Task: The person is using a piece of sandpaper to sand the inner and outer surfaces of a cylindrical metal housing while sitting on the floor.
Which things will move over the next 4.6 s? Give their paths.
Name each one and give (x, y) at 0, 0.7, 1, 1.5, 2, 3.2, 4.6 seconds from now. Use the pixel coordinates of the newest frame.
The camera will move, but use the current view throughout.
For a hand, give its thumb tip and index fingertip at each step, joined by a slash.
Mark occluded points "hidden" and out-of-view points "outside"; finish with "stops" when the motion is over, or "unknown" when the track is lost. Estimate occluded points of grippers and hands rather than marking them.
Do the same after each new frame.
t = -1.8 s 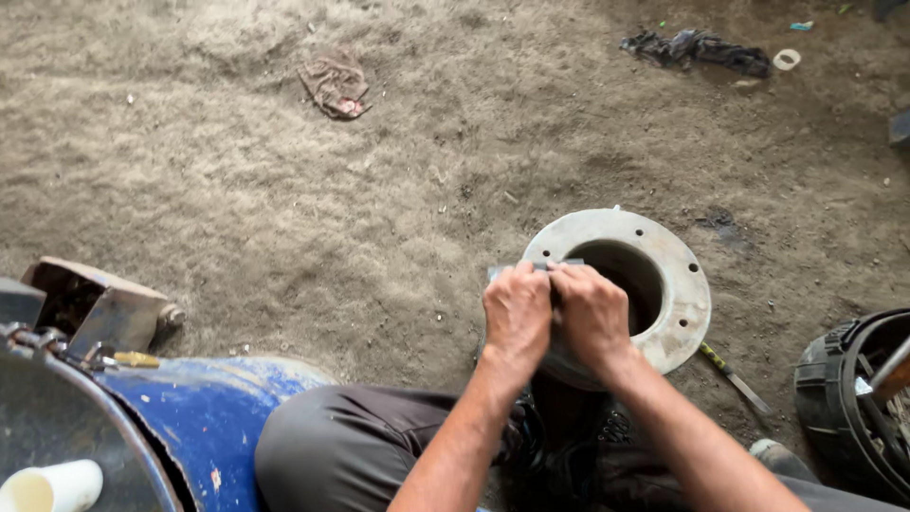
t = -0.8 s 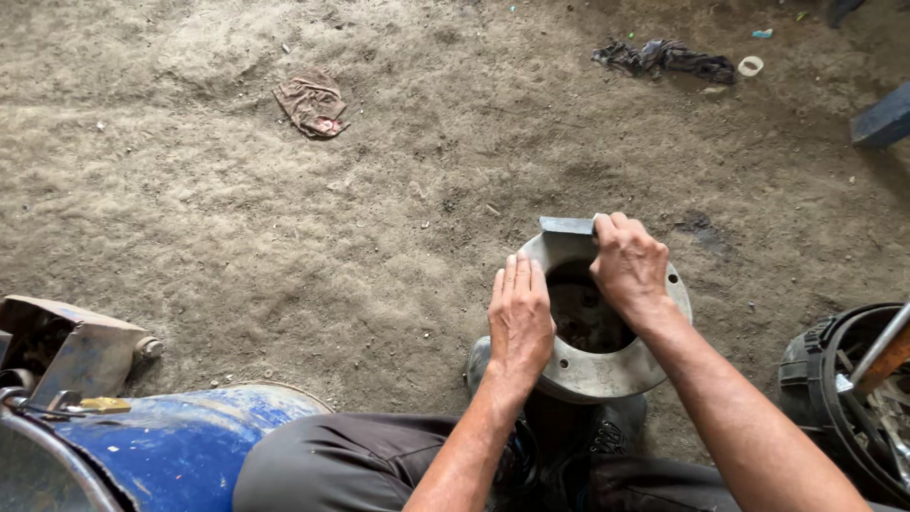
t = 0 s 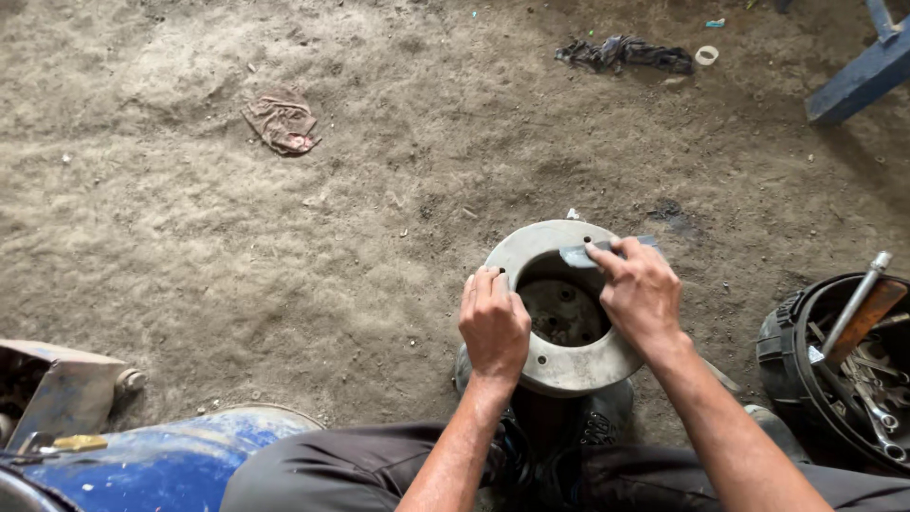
flat grey sandpaper strip: (609, 252) (629, 307) (621, 261) (636, 306) (622, 333) (590, 358) (581, 352)
left hand: (507, 291)/(502, 274) (505, 294)/(501, 278) (504, 296)/(502, 279) (508, 295)/(509, 280) (546, 320)/(555, 317) (588, 395)/(592, 364) (582, 380)/(583, 359)
right hand: (608, 264)/(588, 248) (641, 320)/(611, 299) (626, 270)/(605, 256) (655, 317)/(624, 299) (637, 349)/(618, 324) (630, 396)/(611, 358) (610, 393)/(601, 353)

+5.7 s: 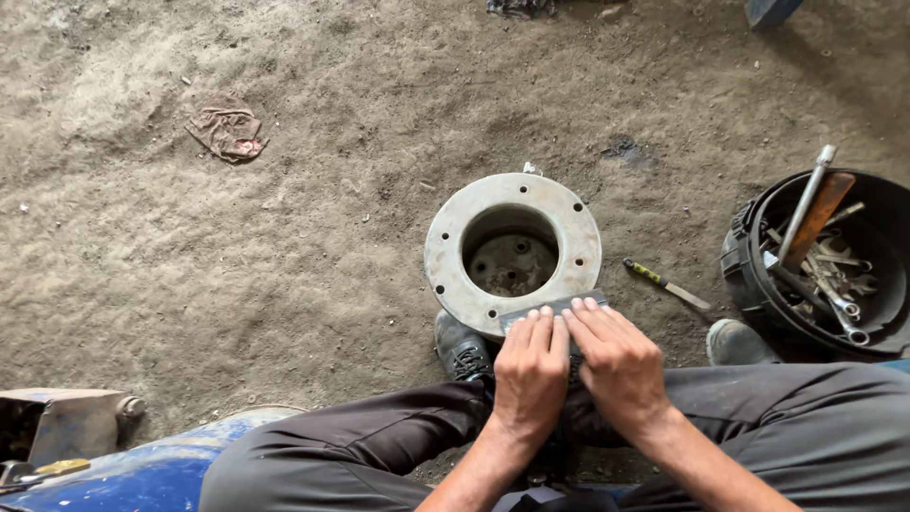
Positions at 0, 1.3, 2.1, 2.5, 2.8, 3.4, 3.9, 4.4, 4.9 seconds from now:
flat grey sandpaper strip: (553, 311) (561, 289) (563, 221) (571, 263) (564, 204) (543, 195) (520, 195) (460, 237) (480, 213)
left hand: (555, 336)/(554, 313) (563, 312)/(565, 299) (564, 241)/(566, 240) (566, 284)/(570, 273) (555, 223)/(558, 218) (534, 212)/(538, 209) (516, 208)/(519, 206) (460, 244)/(462, 228) (473, 228)/(478, 229)
right hand: (595, 342)/(571, 308) (590, 299)/(579, 283) (584, 230)/(579, 216) (594, 274)/(584, 258) (581, 214)/(573, 215) (566, 205)/(560, 210) (540, 212)/(532, 207) (492, 238)/(480, 232) (502, 224)/(498, 223)

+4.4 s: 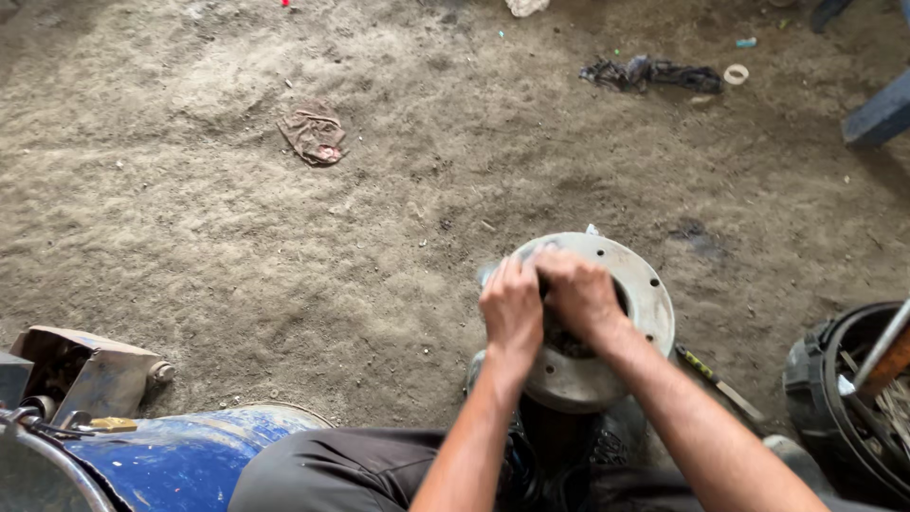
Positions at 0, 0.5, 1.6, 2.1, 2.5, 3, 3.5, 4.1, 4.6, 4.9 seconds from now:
flat grey sandpaper strip: (523, 263) (549, 244) (507, 309) (541, 355) (555, 359) (580, 371) (623, 337) (647, 345) (648, 321) (636, 356)
left hand: (524, 270)/(530, 255) (538, 257)/(543, 259) (505, 326)/(508, 329) (543, 383)/(545, 378) (551, 384)/(551, 375) (577, 400)/(581, 381) (622, 367)/(625, 358) (632, 368)/(643, 359) (638, 342)/(642, 340) (631, 380)/(636, 371)
right hand: (554, 271)/(543, 263) (569, 261)/(566, 258) (529, 334)/(518, 309) (567, 393)/(556, 355) (582, 406)/(568, 363) (612, 413)/(597, 370) (659, 366)/(641, 335) (672, 366)/(661, 344) (666, 346)/(661, 328) (661, 387)/(652, 362)

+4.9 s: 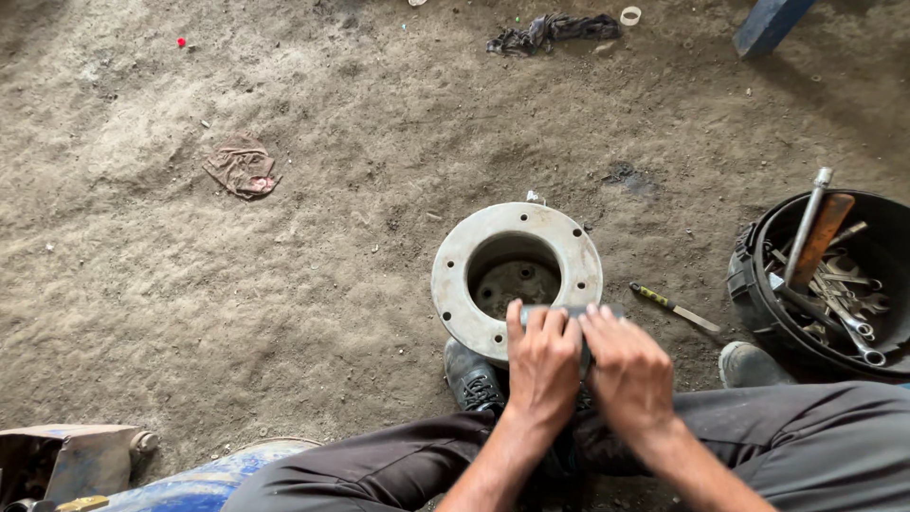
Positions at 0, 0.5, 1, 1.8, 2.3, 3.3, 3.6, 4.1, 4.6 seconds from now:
flat grey sandpaper strip: (570, 314) (568, 314) (567, 288) (572, 301) (560, 302) (564, 279) (565, 315) (567, 320) (574, 290)
left hand: (571, 338)/(573, 328) (569, 335)/(569, 331) (567, 310)/(570, 302) (571, 329)/(575, 315) (558, 333)/(565, 318) (561, 309)/(563, 303) (566, 341)/(568, 333) (564, 350)/(571, 328) (568, 310)/(574, 304)
right hand: (599, 336)/(587, 315) (593, 332)/(584, 311) (590, 309)/(584, 289) (600, 328)/(586, 305) (596, 326)/(577, 303) (582, 300)/(578, 282) (598, 344)/(584, 316) (591, 342)/(583, 322) (588, 297)/(586, 286)

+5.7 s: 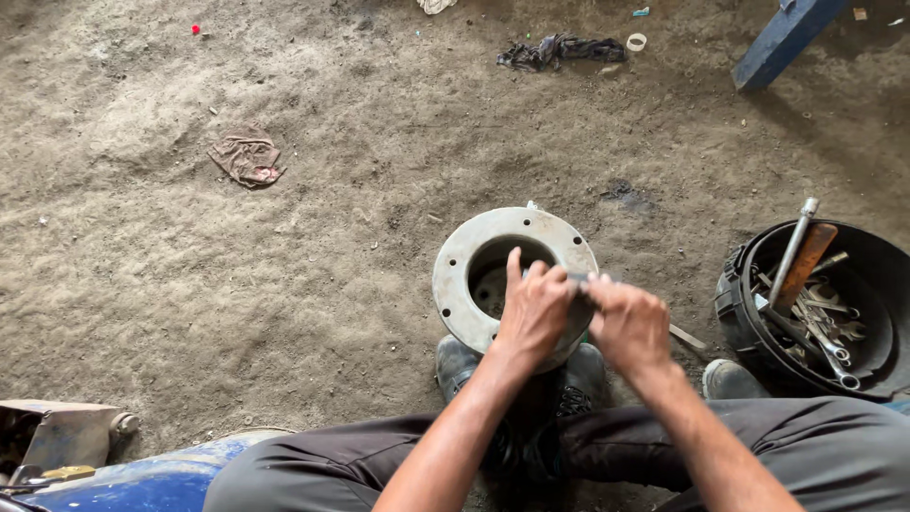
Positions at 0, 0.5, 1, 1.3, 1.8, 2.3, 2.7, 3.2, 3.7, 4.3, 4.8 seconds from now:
flat grey sandpaper strip: (572, 277) (572, 282) (569, 297) (556, 311) (550, 311) (541, 314) (536, 332) (531, 346) (553, 342) (508, 356) (524, 342)
left hand: (567, 298)/(568, 296) (567, 305)/(567, 302) (563, 315)/(569, 313) (551, 329)/(558, 324) (548, 331)/(554, 323) (541, 336)/(544, 331) (540, 359)/(542, 352) (534, 374)/(535, 365) (568, 367)/(565, 357) (513, 383)/(510, 375) (534, 368)/(530, 365)
right hand: (589, 293)/(587, 290) (602, 304)/(588, 284) (600, 312)/(587, 298) (581, 327)/(570, 315) (578, 324)/(568, 313) (576, 334)/(558, 313) (576, 357)/(555, 330) (574, 371)/(549, 345) (596, 357)/(576, 332) (540, 391)/(523, 357) (563, 367)/(542, 340)

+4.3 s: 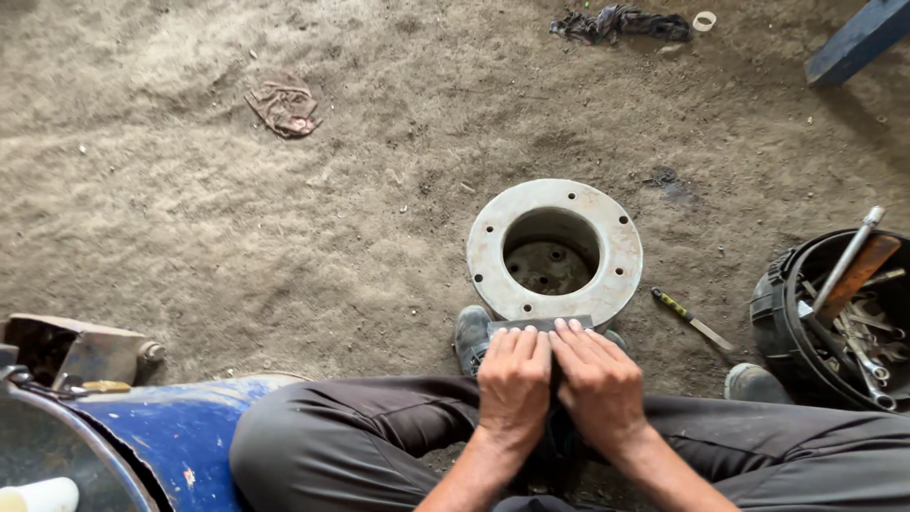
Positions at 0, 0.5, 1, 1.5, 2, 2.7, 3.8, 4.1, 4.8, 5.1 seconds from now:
flat grey sandpaper strip: (540, 327) (559, 315) (545, 315) (507, 289) (500, 284) (480, 251) (488, 231) (486, 225) (483, 235) (501, 296)
left hand: (542, 354)/(540, 345) (566, 342)/(563, 339) (554, 340)/(550, 328) (510, 307)/(510, 302) (504, 301)/(503, 305) (482, 260)/(482, 266) (481, 238)/(487, 242) (486, 239)/(487, 241) (483, 248)/(484, 253) (501, 317)/(503, 316)
right hand: (568, 366)/(556, 330) (594, 346)/(577, 316) (578, 350)/(564, 316) (536, 314)/(521, 289) (536, 315)/(517, 286) (501, 273)/(500, 265) (505, 269)/(499, 242) (508, 251)/(501, 236) (504, 262)/(497, 243) (532, 326)/(516, 295)

